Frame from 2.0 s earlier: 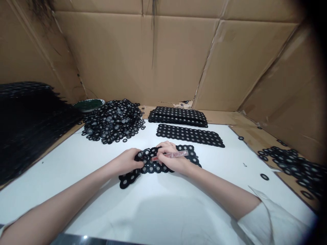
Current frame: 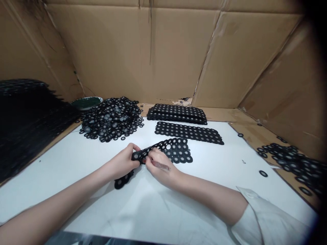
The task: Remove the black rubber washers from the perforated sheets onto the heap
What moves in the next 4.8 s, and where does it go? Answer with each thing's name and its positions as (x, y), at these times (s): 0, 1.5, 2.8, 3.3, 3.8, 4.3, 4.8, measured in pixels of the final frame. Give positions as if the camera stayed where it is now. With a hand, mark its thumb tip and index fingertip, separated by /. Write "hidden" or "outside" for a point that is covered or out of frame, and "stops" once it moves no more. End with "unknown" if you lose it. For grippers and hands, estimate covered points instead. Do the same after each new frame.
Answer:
black perforated rubber washer sheet: (147, 153) (144, 163) (145, 163) (146, 160) (146, 156) (145, 152) (146, 150)
pink pen-shaped tool: (158, 165) (161, 160) (168, 150) (165, 160) (170, 161) (165, 159) (164, 159)
left hand: (136, 161)/(139, 152) (143, 150)/(143, 153) (140, 160)/(138, 160) (142, 159)/(143, 149) (138, 154)/(140, 152) (139, 158)/(140, 154) (141, 159)/(140, 148)
right hand: (147, 157)/(150, 165) (149, 149)/(152, 156) (156, 151)/(162, 160) (151, 155)/(155, 163) (155, 152)/(155, 159) (152, 154)/(154, 164) (150, 155)/(154, 164)

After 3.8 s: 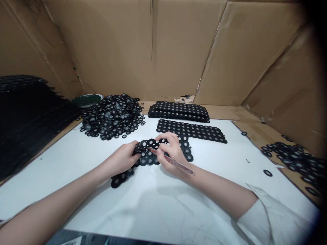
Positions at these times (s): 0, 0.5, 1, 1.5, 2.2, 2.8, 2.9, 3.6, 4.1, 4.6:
black perforated rubber washer sheet: (148, 155) (147, 151) (148, 150) (147, 149) (144, 160) (144, 159) (145, 159) (147, 157) stops
pink pen-shaped tool: (173, 161) (167, 159) (166, 159) (163, 161) (168, 150) (169, 146) (170, 146) (169, 149) (173, 146) (170, 153)
left hand: (140, 153)/(142, 151) (141, 158)/(141, 153) (143, 159)/(142, 147) (145, 159)/(145, 152) (141, 146)/(143, 147) (144, 146)/(143, 149) (143, 144)/(142, 147) (144, 155)/(145, 147) (143, 151)/(145, 154) (147, 155)/(143, 157)
right hand: (158, 151)/(158, 159) (154, 153)/(156, 164) (152, 154)/(156, 164) (151, 155)/(153, 165) (155, 143)/(155, 153) (154, 144)/(158, 154) (156, 144)/(160, 155) (154, 144)/(157, 154) (160, 146)/(164, 156) (158, 148)/(163, 158)

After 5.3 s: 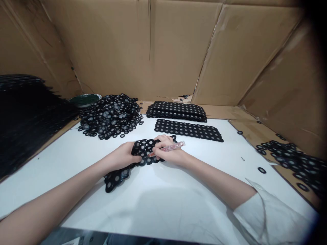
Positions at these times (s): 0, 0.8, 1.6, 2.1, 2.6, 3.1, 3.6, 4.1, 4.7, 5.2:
pink pen-shaped tool: (168, 148) (168, 150) (166, 156) (172, 141) (169, 145) (168, 147) (169, 144) (168, 147) stops
left hand: (141, 158)/(145, 155) (141, 161)/(147, 152) (141, 161)/(146, 153) (135, 156)/(138, 150) (148, 139)/(147, 143) (148, 140)/(146, 146) (147, 140)/(146, 144) (147, 149)/(145, 141) (144, 145)/(139, 148) (146, 153)/(145, 144)
right hand: (155, 149)/(158, 159) (155, 152)/(157, 162) (152, 153)/(152, 162) (156, 140)/(153, 147) (158, 137)/(153, 144) (155, 140)/(154, 146) (157, 142)/(160, 150) (155, 144)/(158, 152) (156, 147)/(162, 155) (156, 147)/(160, 156)

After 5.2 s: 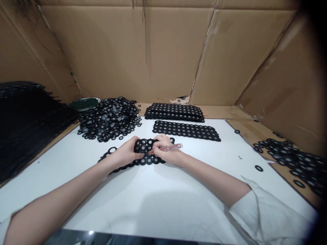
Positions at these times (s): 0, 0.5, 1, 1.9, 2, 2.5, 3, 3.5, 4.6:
pink pen-shaped tool: (167, 148) (167, 148) (168, 146) (169, 145) (168, 145) (167, 146) (162, 156) (166, 149) (166, 151)
left hand: (144, 155)/(143, 146) (144, 155)/(143, 147) (145, 157)/(144, 149) (145, 157)/(146, 151) (146, 157)/(146, 151) (145, 157)/(146, 150) (145, 156)/(143, 150) (142, 162)/(142, 155) (143, 162)/(139, 161)

